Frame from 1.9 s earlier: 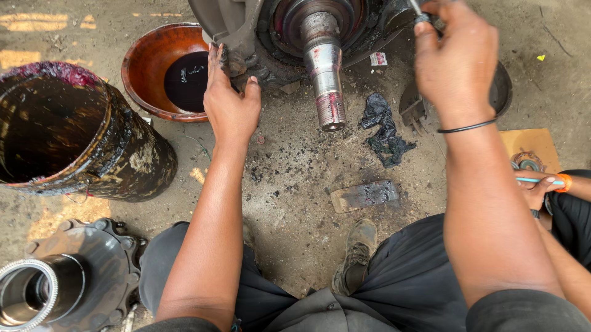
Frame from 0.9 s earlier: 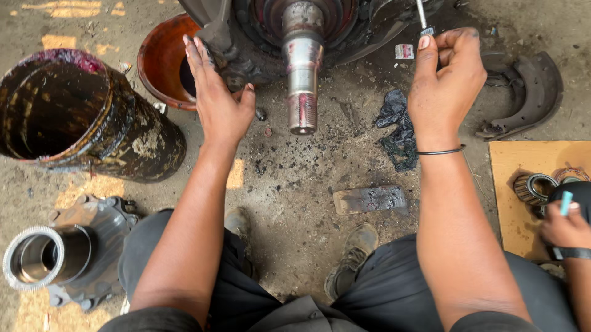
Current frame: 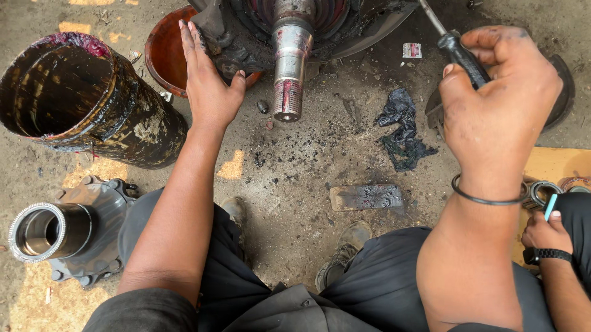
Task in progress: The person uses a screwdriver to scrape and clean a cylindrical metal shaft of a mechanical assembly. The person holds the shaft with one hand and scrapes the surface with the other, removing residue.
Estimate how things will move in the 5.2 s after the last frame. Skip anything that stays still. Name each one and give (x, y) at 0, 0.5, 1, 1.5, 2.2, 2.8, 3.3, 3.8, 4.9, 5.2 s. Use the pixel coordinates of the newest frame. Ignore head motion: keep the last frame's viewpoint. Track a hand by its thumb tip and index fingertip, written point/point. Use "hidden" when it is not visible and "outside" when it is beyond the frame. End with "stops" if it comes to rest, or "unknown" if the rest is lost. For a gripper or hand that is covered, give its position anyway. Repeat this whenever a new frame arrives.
black-handled screwdriver: (448, 41) (444, 34) (423, 27) (426, 12) (410, 25) (458, 15) (450, 36) (399, 44) (433, 27) (457, 18)
left hand: (239, 74)/(189, 22) (247, 70)/(193, 16) (249, 68)/(196, 12) (237, 63)/(179, 6) (236, 70)/(183, 17) (234, 68)/(181, 14) (235, 65)/(184, 14) (235, 68)/(184, 11) stops
right hand: (465, 83)/(472, 52) (450, 77)/(451, 57) (410, 5)/(414, 7) (445, 6)/(435, 32) (428, 15)/(423, 14) (460, 3)/(447, 8) (446, 10)/(444, 8) (388, 26)/(379, 26) (435, 1)/(425, 19) (486, 11)/(473, 8)

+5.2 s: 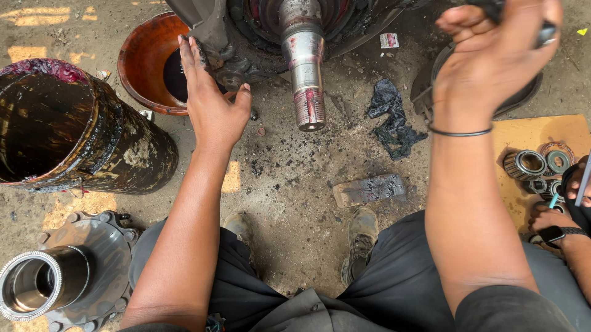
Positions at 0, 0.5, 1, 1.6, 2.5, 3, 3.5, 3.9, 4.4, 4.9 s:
black-handled screwdriver: (494, 9) (515, 5) (508, 9) (532, 10) (494, 10) (502, 19) (477, 27) (496, 28) (476, 33) (503, 21)
right hand: outside outside outside outside outside outside/(491, 9) (464, 6)/(457, 13) outside/(473, 10) (457, 5)/(453, 14) outside/(501, 7)

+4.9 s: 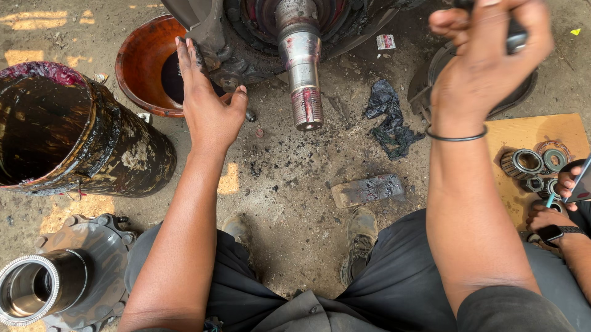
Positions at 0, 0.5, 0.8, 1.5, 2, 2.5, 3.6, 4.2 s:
black-handled screwdriver: (494, 18) (501, 9) (529, 10) (496, 8) (424, 20) (415, 36) (420, 53) (380, 75)
left hand: (236, 87)/(184, 36) (238, 89)/(189, 40) (239, 88)/(188, 38) (235, 87)/(186, 35) (235, 86)/(185, 39) (240, 87)/(186, 41) (240, 91)/(188, 35) (330, 179)/(267, 108)
right hand: outside/(492, 5) outside outside outside (465, 6)/(450, 22) (431, 19)/(423, 32) (400, 43)/(396, 47) (360, 67)/(368, 69)

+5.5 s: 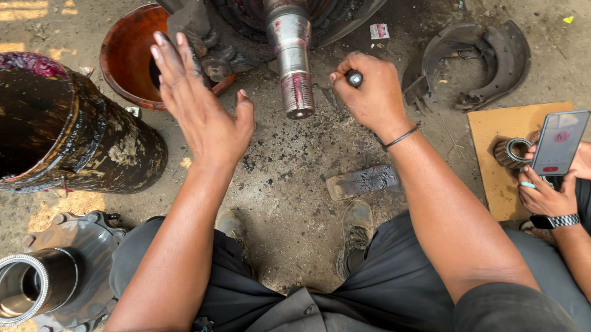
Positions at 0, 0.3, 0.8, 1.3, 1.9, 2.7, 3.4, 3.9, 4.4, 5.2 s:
black-handled screwdriver: (353, 77) (351, 78) (370, 51) (375, 34) (371, 37) (334, 63) (330, 79) (290, 125) (301, 120) (317, 88)
left hand: (235, 98)/(175, 44) (243, 103)/(191, 46) (237, 92)/(182, 38) (242, 92)/(195, 41) (242, 93)/(200, 41) (244, 93)/(211, 48) (260, 94)/(235, 57) (278, 105)/(281, 96) (312, 104)/(291, 97) (327, 88)/(314, 79)
right hand: (333, 75)/(341, 73) (333, 75)/(340, 74) (360, 52)/(355, 45) (361, 37)/(355, 33) (357, 35)/(351, 35) (327, 68)/(323, 63) (322, 98)/(322, 70) (290, 141)/(290, 124) (295, 129)/(290, 120) (313, 105)/(307, 107)

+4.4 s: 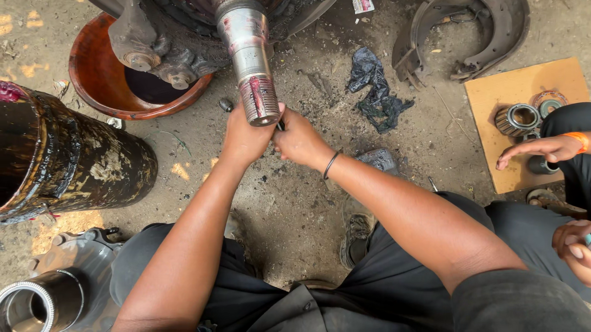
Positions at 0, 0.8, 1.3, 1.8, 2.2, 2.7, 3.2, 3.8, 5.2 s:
black-handled screwdriver: (278, 123) (289, 89) (270, 97) (252, 106) (257, 110) (230, 102) (237, 107) (211, 82) (184, 68)
left hand: (285, 106)/(264, 101) (297, 87)/(287, 78) (279, 101)/(277, 96) (249, 88)/(257, 102) (257, 98)/(261, 110) (228, 84)/(241, 98) (250, 103)/(249, 114) (225, 78)/(225, 83) (192, 61)/(192, 73)
right hand: (274, 133)/(268, 123) (286, 107)/(282, 109) (269, 120)/(269, 115) (260, 140)/(259, 133) (260, 146)/(264, 149) (253, 129)/(255, 116) (251, 135)/(253, 137) (251, 143)/(253, 144) (252, 145)/(258, 150)

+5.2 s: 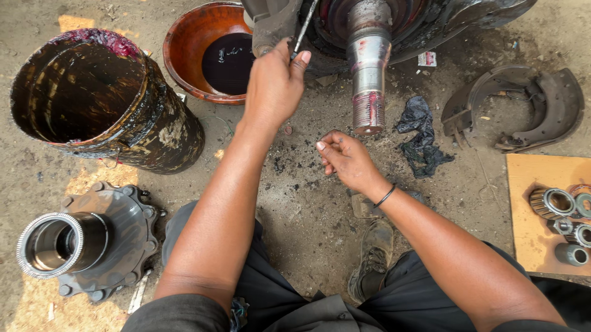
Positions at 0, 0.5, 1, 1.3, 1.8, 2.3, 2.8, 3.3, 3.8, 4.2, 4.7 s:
black-handled screwdriver: (295, 55) (293, 69) (294, 48) (344, 68) (294, 65) (307, 54) (311, 60) (297, 53) (298, 48) (292, 31) (301, 58)
left hand: (307, 52)/(299, 62) (303, 64)/(298, 73) (306, 56)/(291, 38) (342, 72)/(332, 55) (307, 61)/(298, 65) (306, 43)/(321, 67) (313, 58)/(317, 88) (309, 44)/(293, 77) (311, 42)/(295, 77) (305, 26)/(291, 60) (304, 55)/(295, 89)

